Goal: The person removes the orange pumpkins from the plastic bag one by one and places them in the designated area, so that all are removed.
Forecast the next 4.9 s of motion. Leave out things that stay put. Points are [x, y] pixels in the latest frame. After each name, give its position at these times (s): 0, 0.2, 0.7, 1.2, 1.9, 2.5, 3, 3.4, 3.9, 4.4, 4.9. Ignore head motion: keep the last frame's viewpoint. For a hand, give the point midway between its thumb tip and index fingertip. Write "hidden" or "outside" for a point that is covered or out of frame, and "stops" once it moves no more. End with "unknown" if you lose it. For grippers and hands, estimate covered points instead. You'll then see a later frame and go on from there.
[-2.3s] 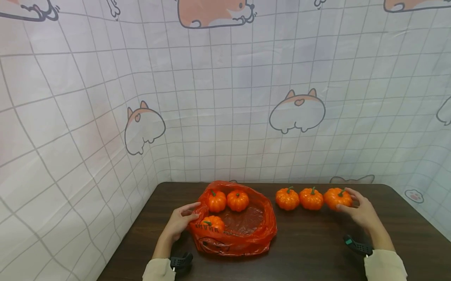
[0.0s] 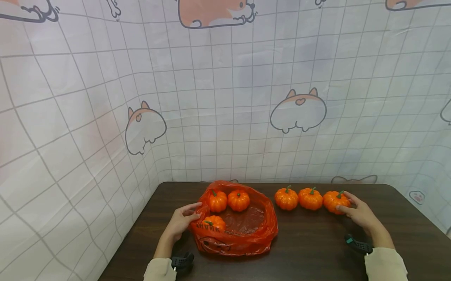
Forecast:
right hand: [335, 195] [335, 195] [335, 195] [335, 182] [278, 180] [233, 210] [223, 216] [216, 212] [214, 217] [215, 215] [214, 220]

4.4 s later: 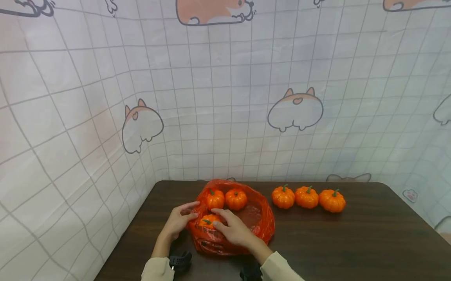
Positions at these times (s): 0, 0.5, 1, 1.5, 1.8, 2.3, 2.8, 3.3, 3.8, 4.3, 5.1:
small orange pumpkin: [210, 226] [211, 226] [214, 226] [220, 219] [223, 213] [229, 207] [239, 201] [245, 198] [255, 195] [272, 203] [287, 206]
right hand: [212, 213] [212, 219] [214, 219] [219, 213] [223, 208] [229, 202] [238, 195] [244, 191] [254, 190] [270, 196] [285, 199]

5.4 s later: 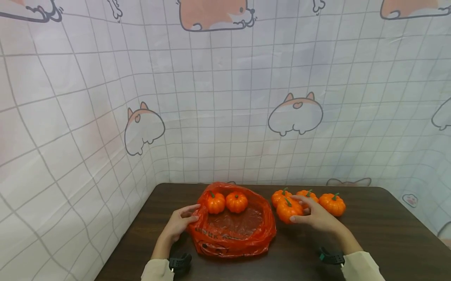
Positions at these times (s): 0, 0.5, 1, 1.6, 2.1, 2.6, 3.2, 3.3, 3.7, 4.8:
small orange pumpkin: [290, 210] [297, 214] [301, 219] stops
right hand: [287, 203] [294, 207] [297, 212] [298, 212] [298, 212] [298, 212] [301, 203] [297, 201] [278, 202] [244, 209]

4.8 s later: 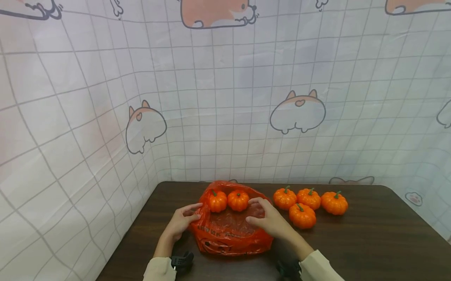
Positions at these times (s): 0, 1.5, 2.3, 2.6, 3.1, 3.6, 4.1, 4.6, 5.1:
small orange pumpkin: [238, 201] [238, 200] [238, 205] [240, 206] [243, 209] [255, 212] [266, 212] [276, 210] [283, 207]
right hand: [246, 207] [237, 197] [238, 201] [240, 203] [242, 204] [254, 207] [266, 207] [276, 206] [282, 201]

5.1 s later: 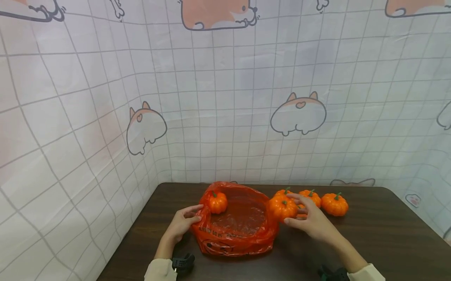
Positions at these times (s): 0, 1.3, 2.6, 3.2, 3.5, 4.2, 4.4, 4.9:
small orange pumpkin: [283, 208] [318, 202] [332, 216] [330, 219] stops
right hand: [283, 203] [316, 197] [329, 210] [327, 212] stops

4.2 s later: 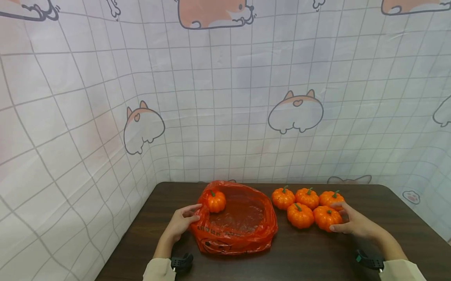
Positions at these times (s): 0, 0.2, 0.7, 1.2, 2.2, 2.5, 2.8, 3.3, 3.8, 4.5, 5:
right hand: [325, 212] [325, 212] [326, 211] [327, 211] [295, 206] [274, 210] [253, 215] [236, 207] [228, 202] [220, 200] [218, 199]

